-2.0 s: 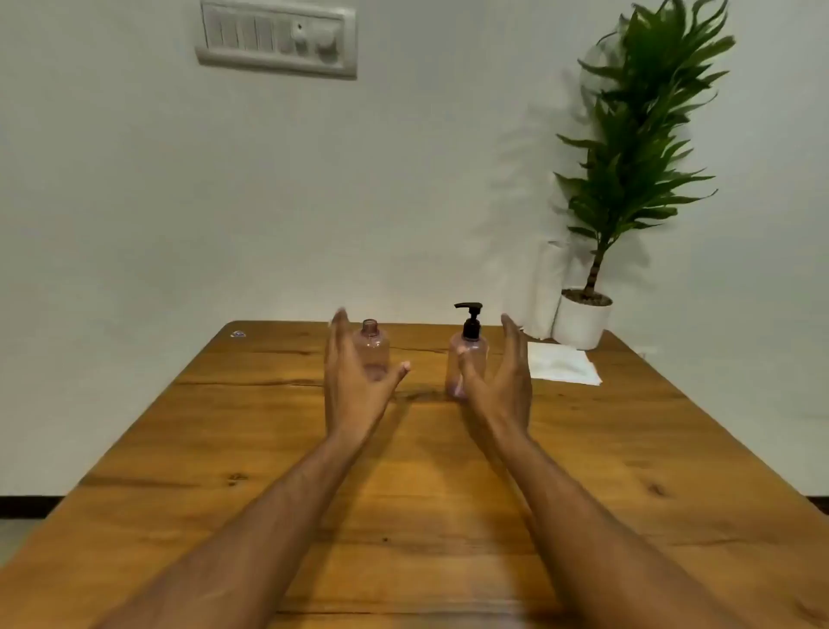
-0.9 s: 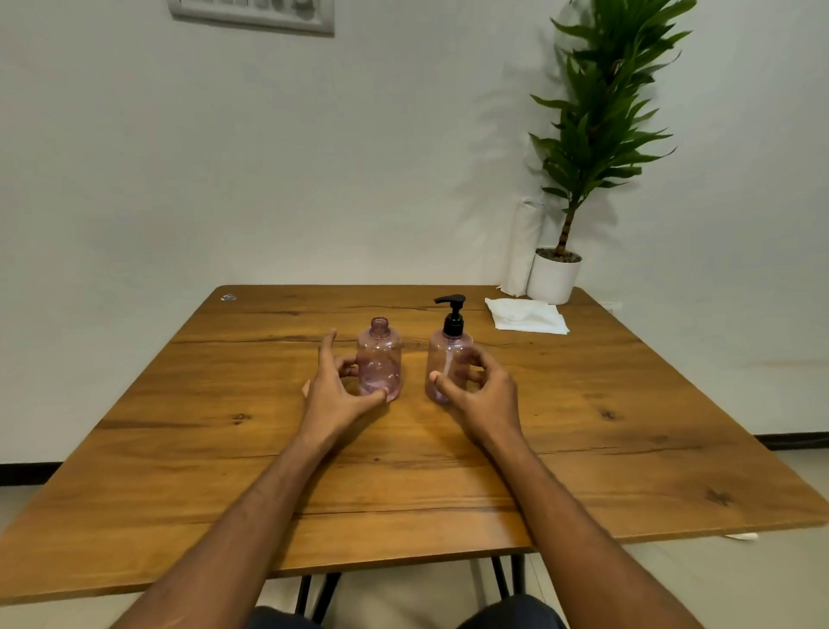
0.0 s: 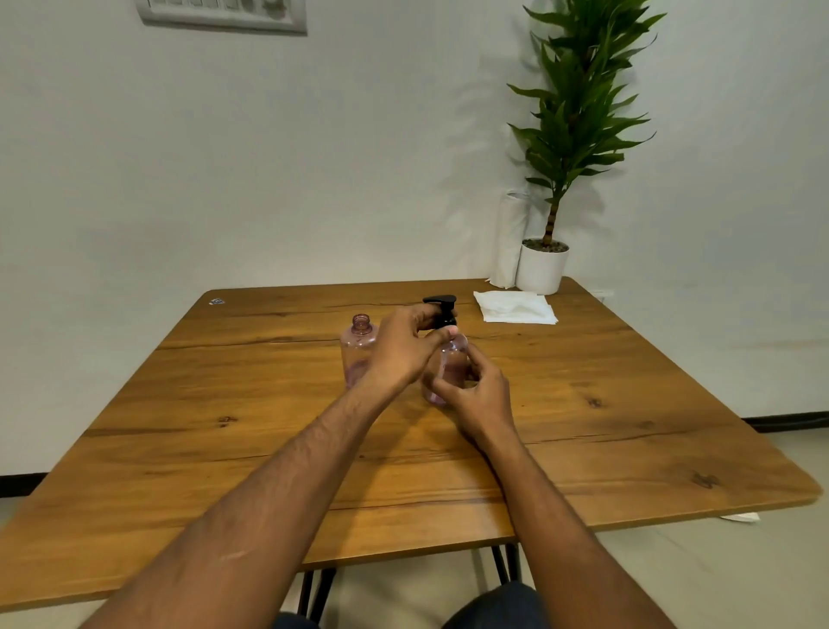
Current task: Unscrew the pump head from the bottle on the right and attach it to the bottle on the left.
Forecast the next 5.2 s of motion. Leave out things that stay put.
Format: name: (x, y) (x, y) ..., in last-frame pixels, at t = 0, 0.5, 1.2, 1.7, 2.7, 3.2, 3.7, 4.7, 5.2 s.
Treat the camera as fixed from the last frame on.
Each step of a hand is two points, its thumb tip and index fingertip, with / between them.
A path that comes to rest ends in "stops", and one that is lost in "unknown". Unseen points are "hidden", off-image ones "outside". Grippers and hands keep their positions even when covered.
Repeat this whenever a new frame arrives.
black pump head with tube: (443, 311) (446, 313) (446, 310) (441, 309) (445, 313) (445, 308) (445, 312) (493, 262) (496, 243)
empty pink plastic bottle: (446, 368) (448, 367) (449, 366) (446, 354) (434, 373) (433, 369) (442, 350) (432, 357) (421, 358)
left hand: (453, 331)/(452, 313) (443, 331)/(429, 315) (451, 325)/(434, 302) (453, 363)/(422, 319) (452, 364)/(429, 328) (446, 368)/(417, 316) (441, 362)/(421, 321) (454, 365)/(423, 315) (456, 366)/(415, 309)
right hand: (424, 374)/(451, 334) (421, 369)/(452, 335) (421, 369)/(451, 337) (427, 384)/(440, 346) (416, 332)/(455, 280) (424, 320)/(459, 285) (431, 324)/(452, 300) (473, 272)/(486, 258) (470, 254)/(490, 239)

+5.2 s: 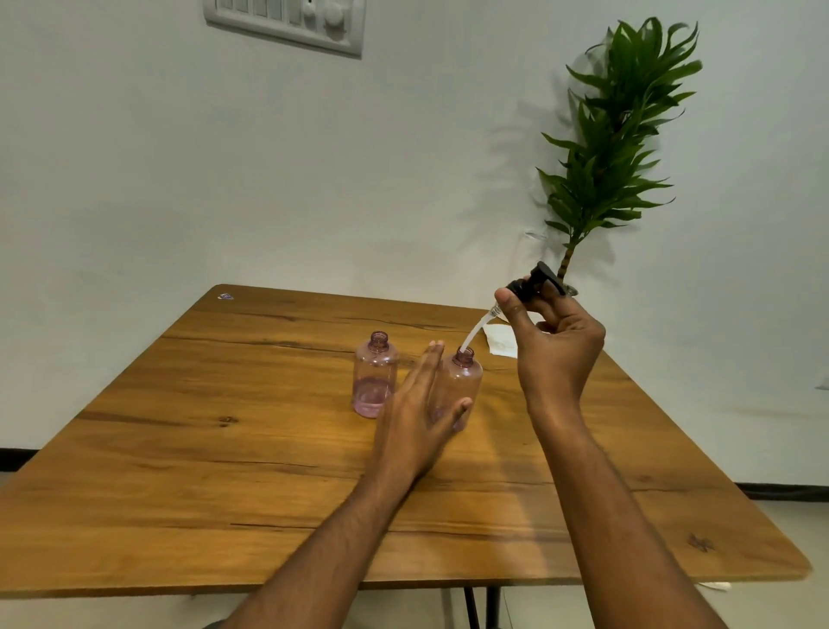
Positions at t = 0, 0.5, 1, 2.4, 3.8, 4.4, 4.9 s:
black pump head with tube: (530, 284) (537, 248) (413, 258) (381, 322) stops
empty pink plastic bottle: (459, 388) (439, 387) stops
left hand: (469, 396)/(436, 335) (379, 385)/(311, 326) (389, 410)/(354, 363) (389, 409)/(357, 362) (387, 407)/(357, 361) stops
right hand: (503, 291)/(523, 279) (509, 250)/(528, 247) (386, 270)/(415, 249) (368, 332)/(391, 317) (372, 340)/(386, 329) (364, 340)/(392, 329) (371, 336)/(387, 317)

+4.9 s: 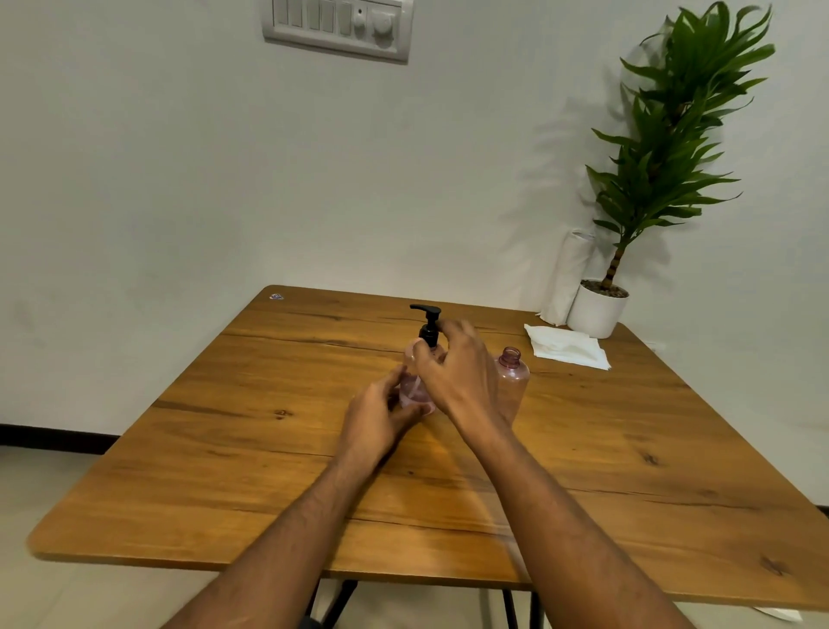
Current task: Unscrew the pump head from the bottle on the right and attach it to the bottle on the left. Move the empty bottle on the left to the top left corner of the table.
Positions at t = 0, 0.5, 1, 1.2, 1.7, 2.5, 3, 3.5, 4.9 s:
empty pink plastic bottle: (510, 385) (510, 385) (510, 385) (510, 385) (510, 385) (515, 395) (457, 385) (243, 313) (251, 327)
left hand: (429, 405)/(406, 361) (432, 404)/(405, 357) (431, 403)/(404, 357) (431, 403)/(405, 358) (420, 403)/(410, 365) (477, 401)/(473, 373) (433, 389)/(436, 350) (217, 285)/(250, 293) (434, 433)/(434, 399)
right hand: (419, 335)/(434, 317) (420, 335)/(433, 322) (420, 333)/(434, 324) (416, 330)/(428, 321) (420, 329)/(434, 327) (493, 399)/(551, 356) (442, 403)/(490, 363) (240, 340)/(256, 295) (456, 370)/(513, 311)

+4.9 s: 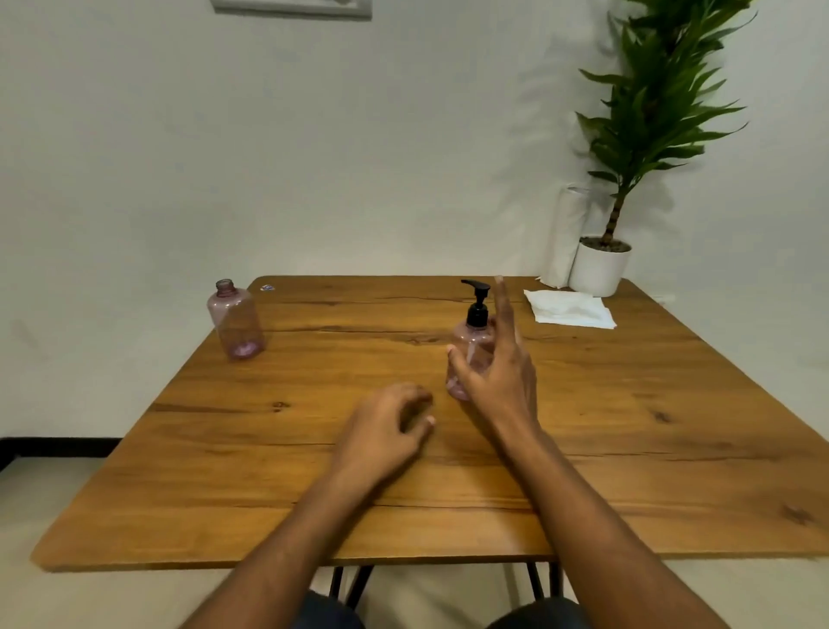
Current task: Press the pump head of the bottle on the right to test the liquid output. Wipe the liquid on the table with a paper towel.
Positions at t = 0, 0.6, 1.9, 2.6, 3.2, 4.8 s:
black pump head with tube: (478, 303) (475, 309) (476, 309) (480, 305) (527, 301) (612, 316)
pink plastic bottle with liquid: (470, 359) (466, 358) (465, 358) (473, 355) (516, 357) (599, 369)
left hand: (434, 411)/(431, 377) (327, 387)/(332, 375) (328, 387)/(332, 372) (331, 385)/(337, 369) (479, 314)/(506, 328) (331, 400)/(333, 389)
right hand: (452, 345)/(505, 278) (447, 349)/(482, 281) (444, 346)/(482, 288) (442, 353)/(499, 310) (513, 367)/(543, 322) (530, 314)/(540, 309)

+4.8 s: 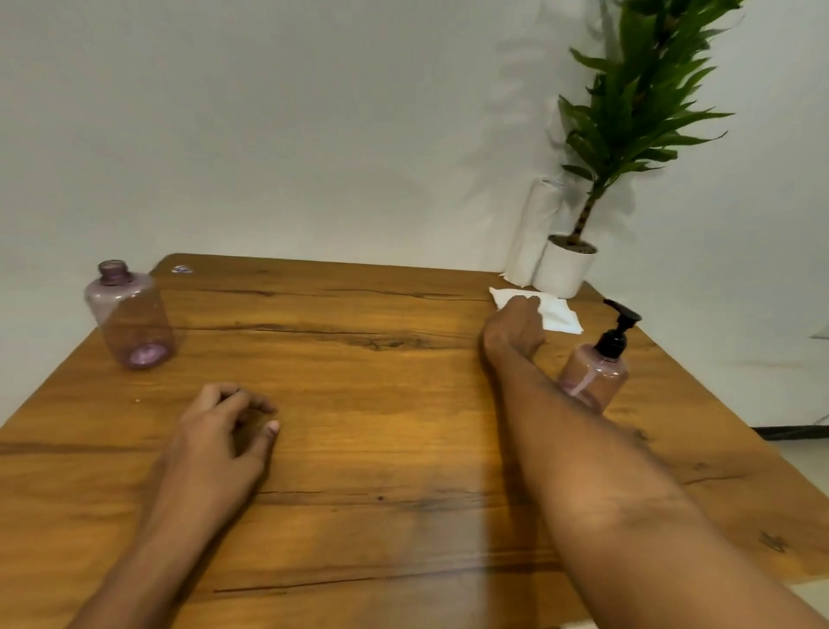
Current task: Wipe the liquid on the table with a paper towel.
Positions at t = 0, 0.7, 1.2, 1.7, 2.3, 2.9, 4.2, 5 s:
white paper towel sheet: (540, 310) (408, 353) (394, 387) (303, 335) (412, 341) (453, 361) (374, 328) (398, 419)
left hand: (277, 427)/(280, 413) (283, 423)/(276, 417) (256, 420)/(264, 412) (244, 421)/(251, 406) (227, 429)/(255, 409) (221, 420)/(238, 374) (225, 418)/(244, 389) (226, 423)/(241, 399)
right hand: (506, 317)/(515, 310) (433, 325)/(427, 326) (359, 393)/(357, 364) (269, 351)/(281, 325) (377, 347)/(385, 325) (421, 361)/(424, 340) (350, 337)/(343, 316) (372, 432)/(352, 397)

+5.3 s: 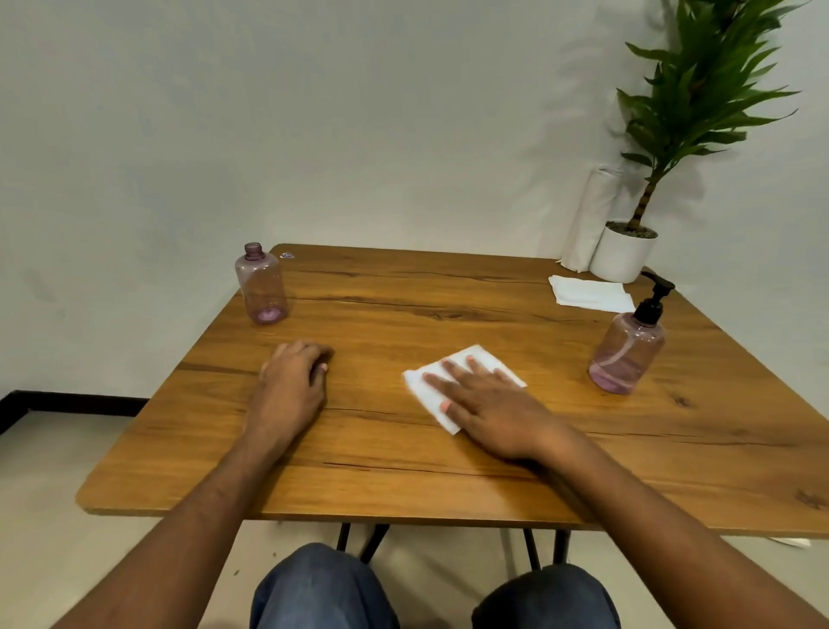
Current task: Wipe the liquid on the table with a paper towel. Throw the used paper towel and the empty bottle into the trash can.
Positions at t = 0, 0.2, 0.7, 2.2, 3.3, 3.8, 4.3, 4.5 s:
white paper towel sheet: (462, 384) (515, 356) (442, 355) (425, 351) (440, 390) (41, 560) outside outside
left hand: (322, 360)/(331, 342) (325, 360)/(333, 345) (324, 360)/(335, 348) (328, 363)/(338, 362) (430, 391)/(433, 377) outside/(1, 593) outside outside
right hand: (444, 400)/(425, 370) (496, 361)/(486, 340) (433, 366)/(434, 368) (438, 350)/(426, 342) (450, 387)/(452, 377) (70, 560)/(73, 547) outside outside

